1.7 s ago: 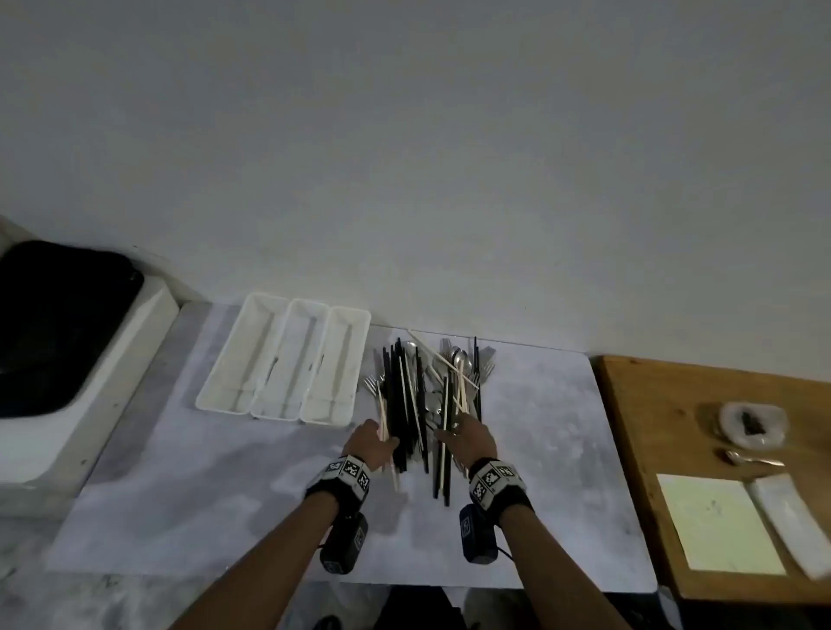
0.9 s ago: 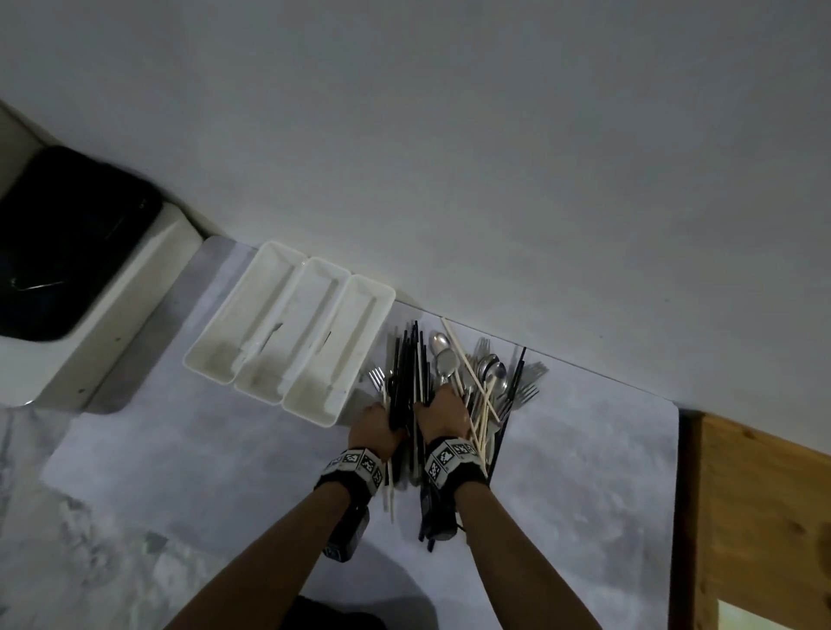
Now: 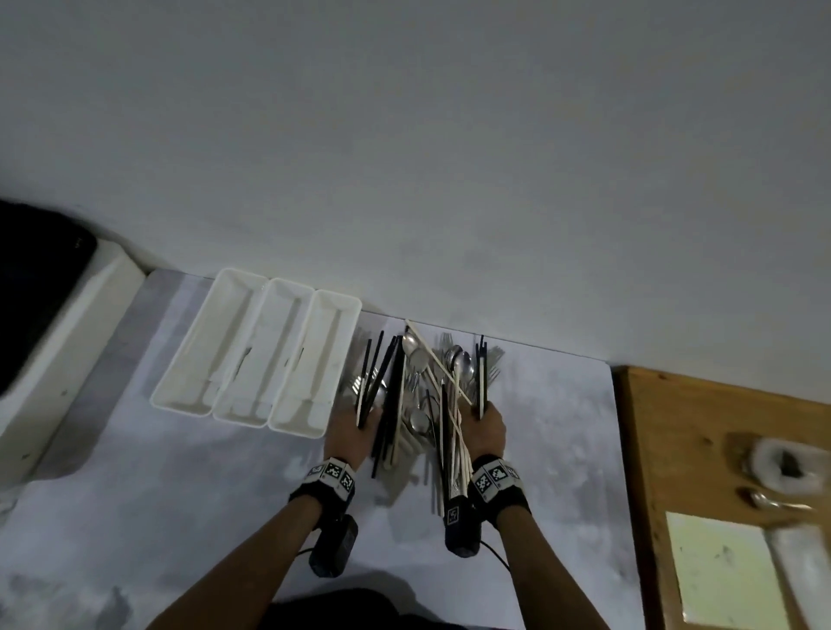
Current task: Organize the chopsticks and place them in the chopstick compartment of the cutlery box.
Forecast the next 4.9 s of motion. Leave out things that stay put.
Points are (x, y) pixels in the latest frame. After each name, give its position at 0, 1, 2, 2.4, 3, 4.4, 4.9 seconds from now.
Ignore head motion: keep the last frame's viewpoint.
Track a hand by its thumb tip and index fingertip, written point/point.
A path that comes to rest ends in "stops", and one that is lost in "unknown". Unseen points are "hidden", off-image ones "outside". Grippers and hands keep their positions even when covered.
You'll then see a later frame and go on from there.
bunch of mostly black chopsticks: (374, 387) (392, 390) (395, 391) (405, 391) (427, 400) (438, 397) (440, 399)
bunch of black and pale wooden chopsticks: (480, 383) (472, 407) (488, 410) (506, 408) (512, 397) (535, 395) (531, 403)
left hand: (379, 407)/(371, 409) (395, 423)/(387, 436) (399, 421)/(396, 447) (408, 431)/(409, 432) (433, 432)/(434, 443) (448, 419)/(445, 440) (450, 423)/(443, 438)
right hand: (460, 399)/(466, 415) (451, 438)/(464, 454) (472, 439)/(483, 455) (491, 435)/(508, 454) (500, 427)/(512, 431) (528, 415)/(527, 432) (515, 428)/(530, 435)

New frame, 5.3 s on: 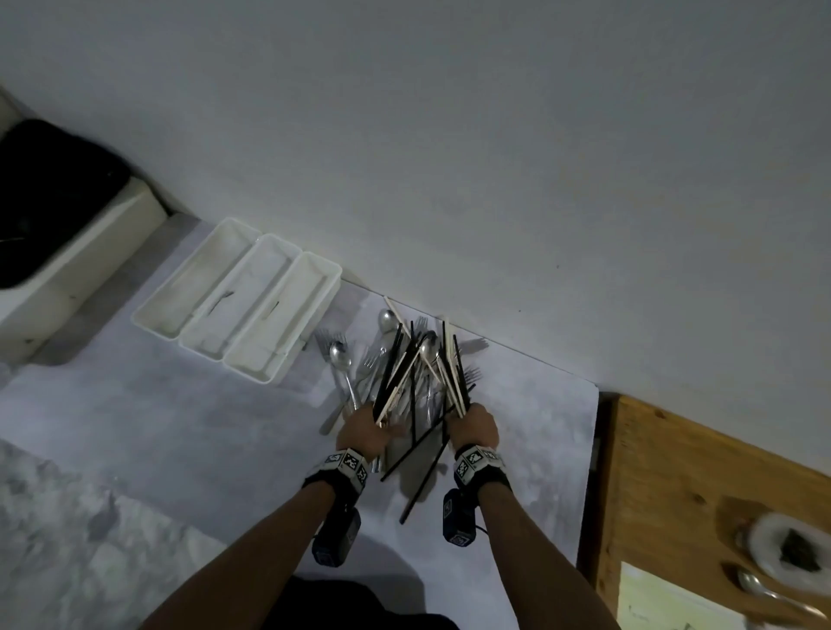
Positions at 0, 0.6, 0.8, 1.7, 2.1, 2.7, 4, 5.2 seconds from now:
bunch of mostly black chopsticks: (392, 382) (428, 376) (421, 375) (368, 375) (366, 365) (377, 352) (386, 342) (303, 355)
bunch of black and pale wooden chopsticks: (456, 379) (469, 387) (473, 386) (477, 392) (482, 389) (473, 363) (458, 362) (438, 368)
left hand: (406, 423)/(389, 417) (430, 418)/(417, 417) (418, 420)/(411, 420) (370, 411)/(366, 429) (370, 395)/(362, 420) (395, 380)/(391, 394) (404, 363)/(400, 376) (322, 382)/(312, 402)
right hand: (450, 411)/(461, 417) (469, 416)/(472, 426) (471, 414)/(478, 425) (466, 419)/(471, 438) (466, 411)/(477, 428) (461, 392)/(471, 397) (454, 385)/(465, 396) (430, 394)/(437, 405)

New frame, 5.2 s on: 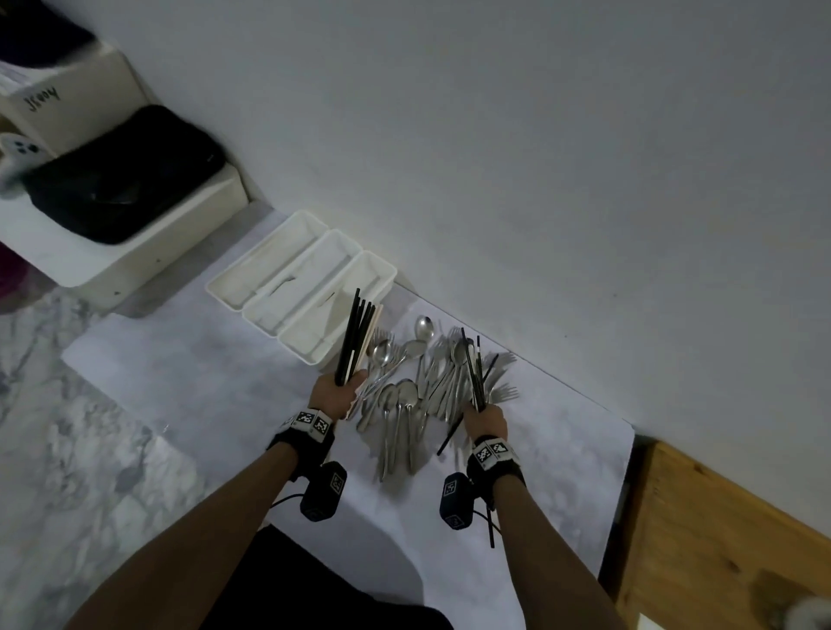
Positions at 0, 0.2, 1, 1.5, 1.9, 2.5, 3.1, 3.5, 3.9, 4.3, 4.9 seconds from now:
bunch of mostly black chopsticks: (353, 343) (365, 340) (278, 312) (266, 280) (285, 280) (312, 306) (337, 284) (345, 283) (349, 289) (348, 298) (336, 307)
bunch of black and pale wooden chopsticks: (475, 379) (481, 373) (429, 343) (365, 309) (349, 313) (353, 323) (359, 299) (364, 295) (360, 292) (355, 302) (346, 311)
left hand: (366, 371)/(354, 388) (377, 367)/(363, 386) (282, 342)/(261, 358) (272, 300)/(249, 314) (287, 301)/(267, 311) (306, 324)/(295, 332) (333, 298)/(320, 308) (348, 283)/(334, 289) (349, 293)/(336, 280) (337, 297)/(335, 282) (314, 289)/(316, 280)
right hand: (464, 403)/(468, 416) (464, 400)/(466, 412) (388, 347)/(374, 355) (338, 302)/(332, 316) (323, 310)/(321, 313) (320, 322)/(316, 323) (331, 299)/(326, 296) (344, 298)/(332, 293) (353, 289)/(340, 285) (357, 292)/(350, 287) (347, 299)/(345, 290)

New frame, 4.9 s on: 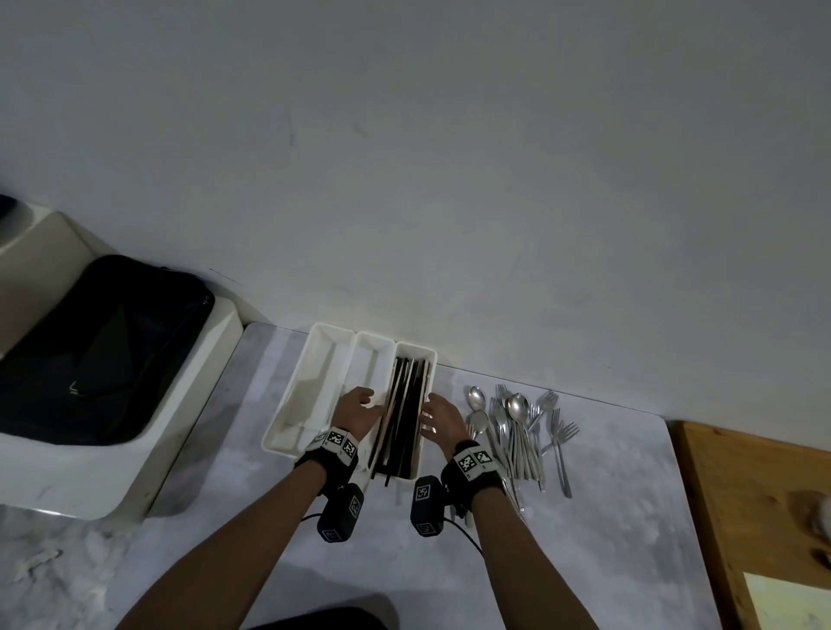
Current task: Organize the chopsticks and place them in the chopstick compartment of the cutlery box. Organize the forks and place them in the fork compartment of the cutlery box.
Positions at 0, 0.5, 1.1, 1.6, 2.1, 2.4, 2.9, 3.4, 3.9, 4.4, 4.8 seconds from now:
small bunch of metal forks: hidden (439, 427) (439, 427) (439, 427) (439, 427) (439, 427) (442, 431) (465, 426) (468, 422) (474, 430) (470, 431)
bunch of metal forks: (560, 440) (560, 440) (560, 440) (560, 440) (560, 440) (560, 440) (564, 423) (558, 425) (566, 411) (544, 400) (564, 403)
left hand: (384, 407)/(373, 394) (371, 509)/(360, 429) (382, 497)/(366, 437) (387, 447)/(366, 431) (448, 441)/(435, 428) (472, 465)/(455, 456) (447, 456)/(433, 442) (466, 437)/(462, 435) (483, 414)/(459, 414) (477, 431)/(467, 443) (478, 440)/(462, 440)
right hand: (425, 407)/(424, 400) (381, 481)/(422, 423) (386, 468)/(418, 428) (400, 462)/(421, 438) (500, 454)/(515, 444) (553, 458)/(567, 455) (564, 448)/(564, 443) (549, 439)/(565, 441) (567, 437)/(573, 428) (532, 417)/(536, 429) (560, 414)/(556, 417)

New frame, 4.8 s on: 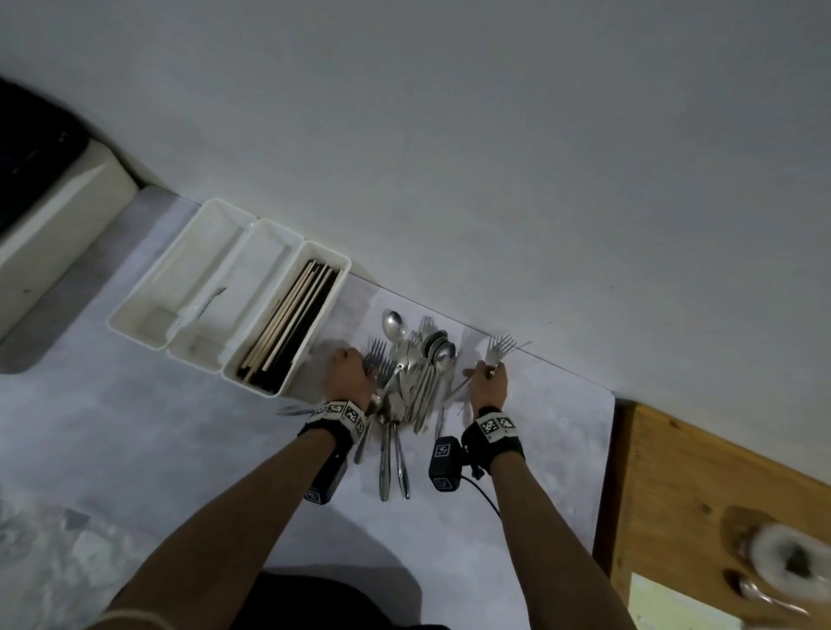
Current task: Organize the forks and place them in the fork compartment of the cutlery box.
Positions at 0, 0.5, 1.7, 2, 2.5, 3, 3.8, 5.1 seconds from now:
small bunch of metal forks: (373, 360) (356, 359) (371, 352) (381, 364) (380, 347) (342, 325) (368, 355) (349, 315)
bunch of metal forks: (496, 353) (475, 367) (488, 379) (492, 400) (473, 394) (428, 371) (461, 371) (430, 331)
left hand: (374, 371)/(359, 367) (362, 389)/(331, 366) (382, 378)/(368, 373) (378, 378)/(375, 382) (366, 358)/(373, 362) (347, 331)/(341, 335) (373, 379)/(373, 405) (349, 336)/(351, 348)
right hand: (482, 364)/(481, 366) (450, 391)/(466, 389) (476, 405)/(470, 407) (477, 423)/(474, 422) (460, 416)/(455, 413) (402, 390)/(408, 394) (449, 387)/(442, 393) (420, 360)/(440, 342)

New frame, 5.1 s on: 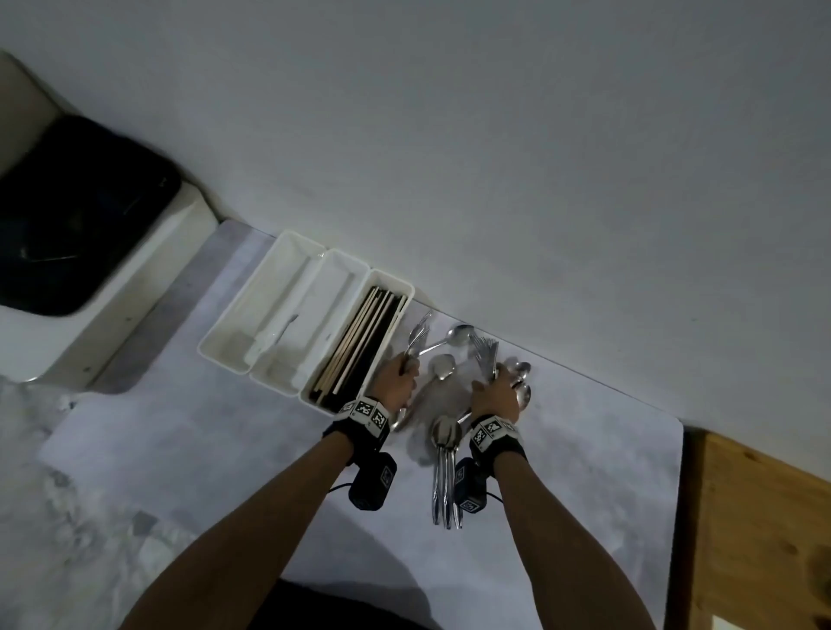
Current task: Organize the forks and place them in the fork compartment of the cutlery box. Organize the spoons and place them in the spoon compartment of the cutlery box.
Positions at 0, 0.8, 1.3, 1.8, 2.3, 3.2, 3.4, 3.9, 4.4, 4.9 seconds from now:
small bunch of metal forks: (414, 342) (398, 363) (375, 389) (372, 402) (343, 359) (320, 287) (323, 288) (317, 304) (306, 325) (306, 325)
bunch of metal forks: (488, 356) (497, 360) (460, 376) (485, 374) (442, 333) (342, 299) (335, 292) (329, 310) (316, 327) (316, 327)
stack of metal spoons: (445, 465) (445, 465) (445, 465) (445, 465) (445, 465) (445, 465) (445, 465) (445, 465) (445, 450) (445, 436)
left hand: (416, 363)/(419, 375) (401, 383)/(406, 392) (382, 416)/(389, 417) (383, 434)/(393, 447) (364, 370)/(350, 405) (306, 312)/(310, 320) (309, 312)/(321, 312) (298, 320)/(316, 308) (356, 365)/(361, 346) (391, 427)/(382, 409)
right hand: (480, 385)/(499, 367) (475, 381)/(511, 370) (457, 402)/(463, 413) (471, 405)/(469, 409) (437, 348)/(439, 371) (328, 318)/(315, 320) (327, 322)/(308, 320) (319, 332)/(331, 315) (413, 397)/(428, 385) (436, 463)/(459, 453)

